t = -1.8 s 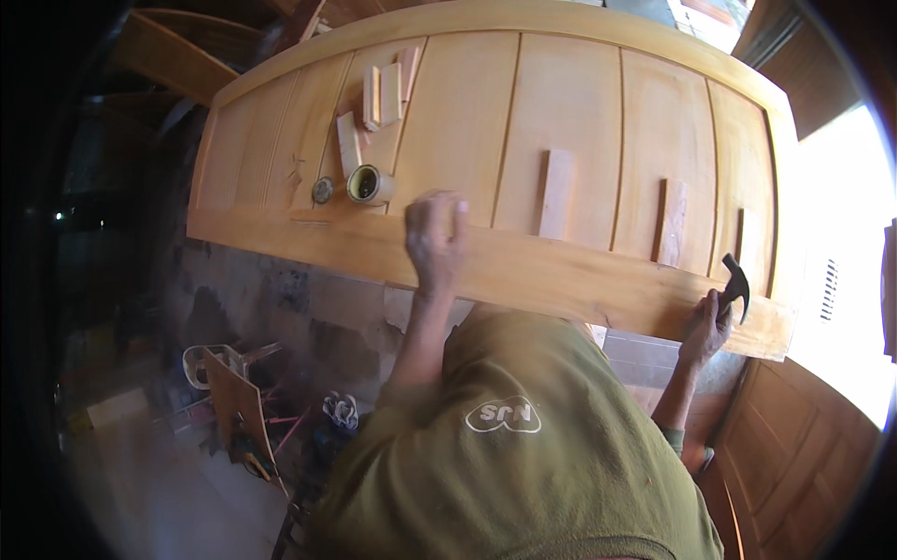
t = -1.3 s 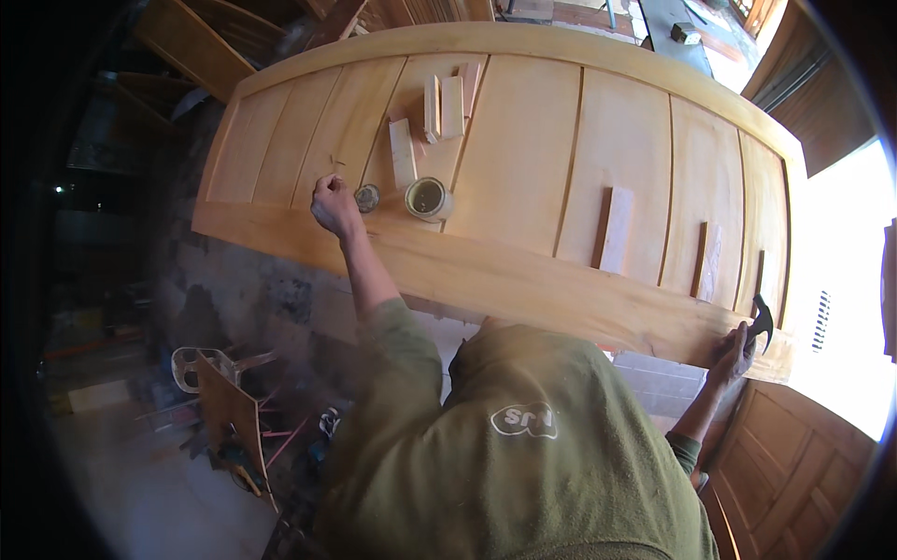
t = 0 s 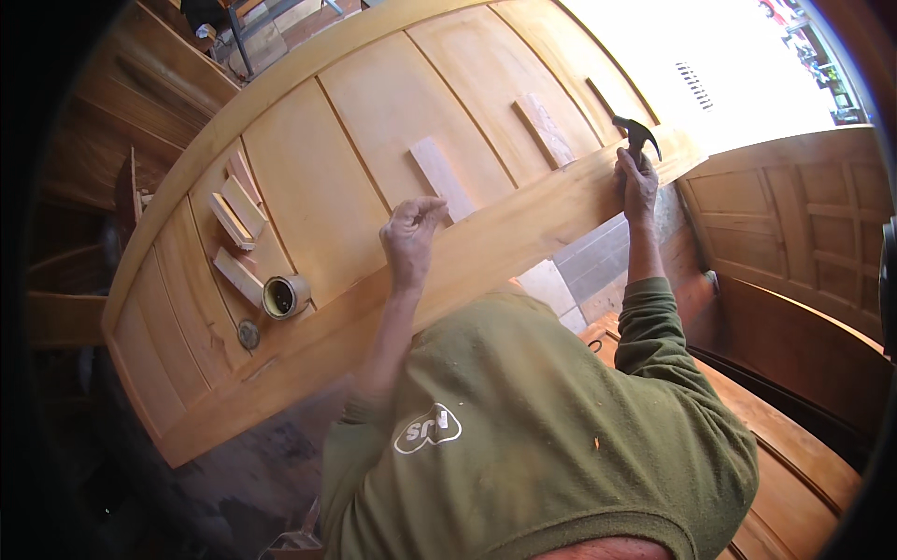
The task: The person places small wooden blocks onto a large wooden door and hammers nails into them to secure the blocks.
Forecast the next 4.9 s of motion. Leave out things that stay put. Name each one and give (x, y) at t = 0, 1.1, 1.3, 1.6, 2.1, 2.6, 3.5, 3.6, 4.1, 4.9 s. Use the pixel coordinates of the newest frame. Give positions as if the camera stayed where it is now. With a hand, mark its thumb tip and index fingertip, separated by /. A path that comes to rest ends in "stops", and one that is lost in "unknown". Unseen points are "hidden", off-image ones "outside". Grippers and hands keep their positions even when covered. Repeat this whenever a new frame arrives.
left hand: (438, 210)/(435, 204) (448, 194)/(443, 188) (444, 195)/(441, 189) (400, 219)/(394, 213) (288, 297)/(278, 293) (295, 288)/(291, 281) (314, 229)/(306, 227) (299, 229)/(292, 227) (351, 267)/(339, 258) (342, 269)/(338, 267)

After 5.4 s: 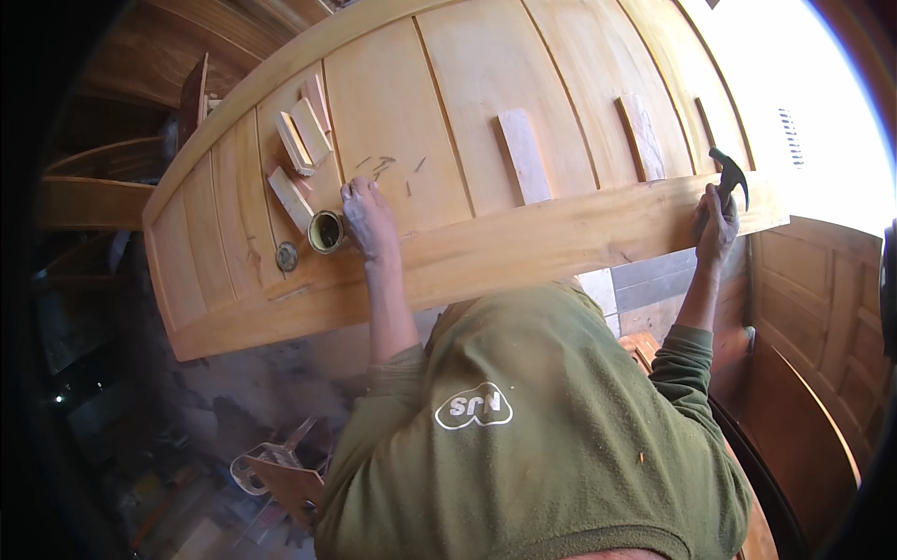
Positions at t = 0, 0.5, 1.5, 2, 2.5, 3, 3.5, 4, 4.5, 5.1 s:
claw hammer: (727, 185) (726, 185) (721, 184) (721, 184) (631, 179) (566, 174) (571, 175) (598, 170) (588, 178) (578, 174)
single small nail: hidden (411, 190) (503, 173) (502, 171) (518, 174) (527, 169) stops
left hand: (372, 186)/(368, 184) (413, 190)/(411, 183) (518, 172)/(515, 167) (517, 170)/(514, 164) (521, 171)/(519, 166) (523, 171)/(517, 165) (522, 171)/(518, 165) (515, 112)/(510, 109) stops
right hand: (714, 185)/(710, 199) (712, 187)/(710, 196) (706, 186)/(704, 190) (706, 188)/(703, 193) (621, 195)/(619, 185) (556, 197)/(568, 180) (563, 200)/(574, 182) (591, 196)/(600, 174) (565, 199)/(575, 173) (563, 199)/(569, 170)

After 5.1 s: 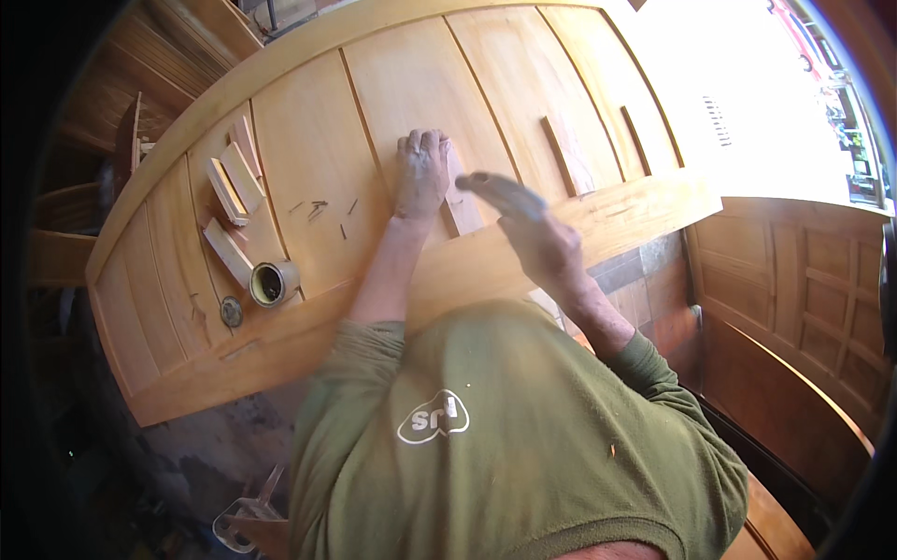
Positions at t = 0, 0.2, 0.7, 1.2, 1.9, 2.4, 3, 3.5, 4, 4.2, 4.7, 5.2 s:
claw hammer: (510, 202) (491, 217) (511, 202) (492, 214) (517, 201) (565, 196) (559, 203) (558, 205) (558, 204) (559, 205) (579, 193) (602, 191)
open tin can: (275, 283) (275, 283) (275, 283) (275, 283) (275, 283) (275, 283) (275, 283) (275, 283) (275, 283) (275, 283) (272, 282) (172, 272)
left hand: (446, 143)/(442, 136) (448, 148)/(444, 141) (446, 150)/(442, 144) (450, 142)/(443, 139) (440, 144)/(430, 134) (456, 161)/(419, 127) (447, 156)/(421, 140) (442, 157)/(413, 131) (443, 169)/(411, 142) (407, 218)/(390, 201) (294, 274)/(240, 279) (193, 261)/(153, 262)
right hand: (497, 228)/(501, 198) (495, 234)/(500, 205) (497, 227)/(505, 197) (486, 231)/(492, 203) (516, 225)/(511, 202) (563, 216)/(564, 200) (558, 223)/(557, 207) (557, 223)/(554, 208) (554, 224)/(551, 210) (557, 224)/(554, 210) (581, 211)/(578, 204) (602, 203)/(592, 197)

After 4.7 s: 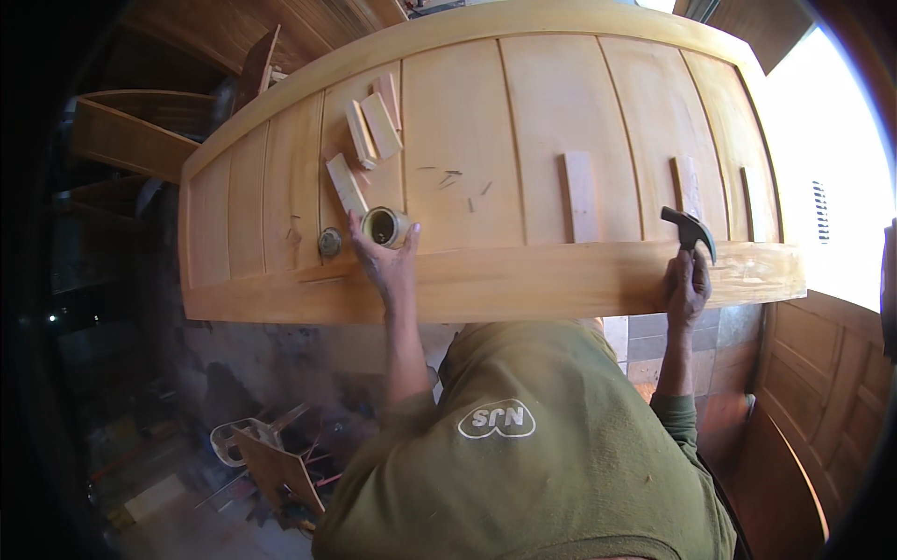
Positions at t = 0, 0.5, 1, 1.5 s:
claw hammer: (688, 238) (708, 241) (705, 243) (697, 238)
open tin can: (385, 227) (284, 187) stops
left hand: (408, 227)/(355, 214) (308, 186)/(267, 173) (358, 188)/(351, 180) (445, 185)/(442, 180)
right hand: (685, 255)/(684, 248) (706, 253)/(699, 245) (702, 253)/(695, 256) (693, 249)/(689, 244)

